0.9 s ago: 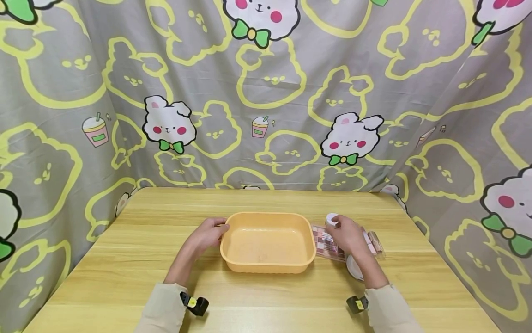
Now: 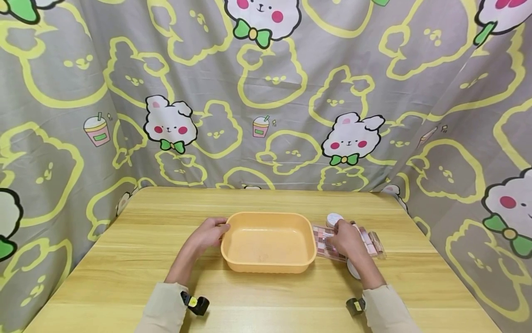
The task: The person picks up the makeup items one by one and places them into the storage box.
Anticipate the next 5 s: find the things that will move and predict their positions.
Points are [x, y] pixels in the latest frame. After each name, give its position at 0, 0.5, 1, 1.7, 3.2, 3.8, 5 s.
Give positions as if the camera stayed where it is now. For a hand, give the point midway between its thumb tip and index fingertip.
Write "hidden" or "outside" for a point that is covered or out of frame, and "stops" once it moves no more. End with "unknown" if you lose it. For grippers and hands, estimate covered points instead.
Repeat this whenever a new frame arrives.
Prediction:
right hand: [333, 238] [333, 242] [333, 243] [334, 246] [338, 238] [339, 228] [341, 229]

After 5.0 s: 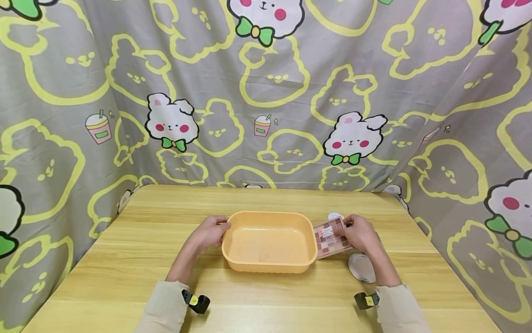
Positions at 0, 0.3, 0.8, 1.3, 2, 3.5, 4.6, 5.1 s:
rectangular eyeshadow palette: [333, 238] [333, 236] [334, 234] [336, 230] [340, 223] [316, 221] [282, 232] [273, 235]
right hand: [342, 229] [344, 227] [345, 224] [349, 220] [358, 213] [332, 209] [295, 220] [285, 224]

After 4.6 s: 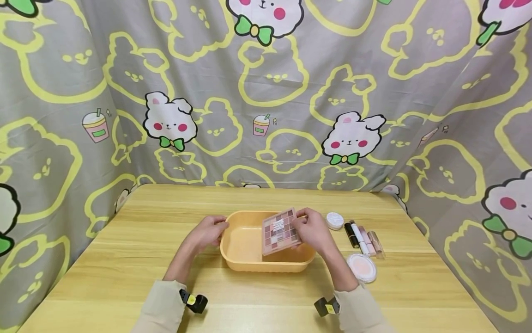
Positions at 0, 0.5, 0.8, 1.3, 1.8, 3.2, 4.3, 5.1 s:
rectangular eyeshadow palette: [281, 232] [271, 235] [267, 237] [261, 238] [257, 240] [251, 242] stops
right hand: [293, 220] [284, 224] [279, 226] [272, 229] [268, 231] [266, 235] [264, 244] [264, 244]

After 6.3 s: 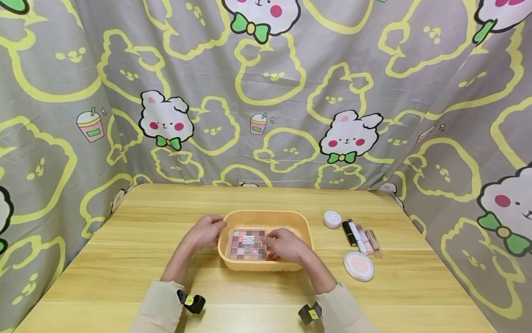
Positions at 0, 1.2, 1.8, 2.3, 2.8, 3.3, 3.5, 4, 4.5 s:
right hand: [262, 243] [279, 225] [293, 220] [306, 215] [320, 213] [335, 217] [341, 220] [347, 228] [350, 245]

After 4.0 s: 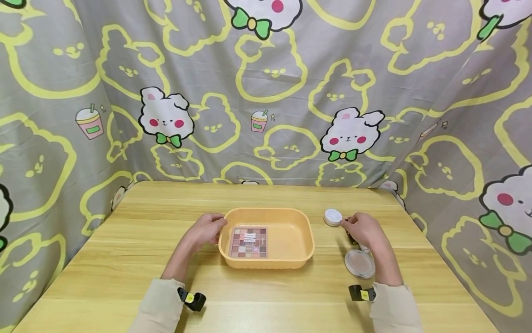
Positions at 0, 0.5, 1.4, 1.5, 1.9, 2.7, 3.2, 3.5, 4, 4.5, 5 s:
round white compact with pink center: [360, 264] [360, 264] [360, 264] [360, 264] [360, 263] [356, 263] [345, 260] [341, 257] [341, 256] stops
right hand: [348, 226] [351, 243] [357, 246] [358, 249] [360, 252] [357, 242] [347, 251] [343, 250] [339, 255] stops

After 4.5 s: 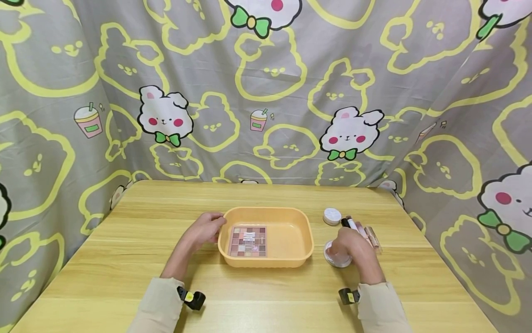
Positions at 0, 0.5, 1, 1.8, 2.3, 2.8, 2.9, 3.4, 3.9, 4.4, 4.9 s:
round white compact with pink center: [338, 253] [337, 252] [335, 247] [333, 242] [333, 237] [332, 227] [331, 225] [326, 216] [316, 215] [300, 218] [290, 225]
right hand: [337, 251] [336, 251] [336, 245] [339, 237] [339, 232] [339, 221] [338, 218] [334, 209] [323, 208] [308, 211] [294, 217]

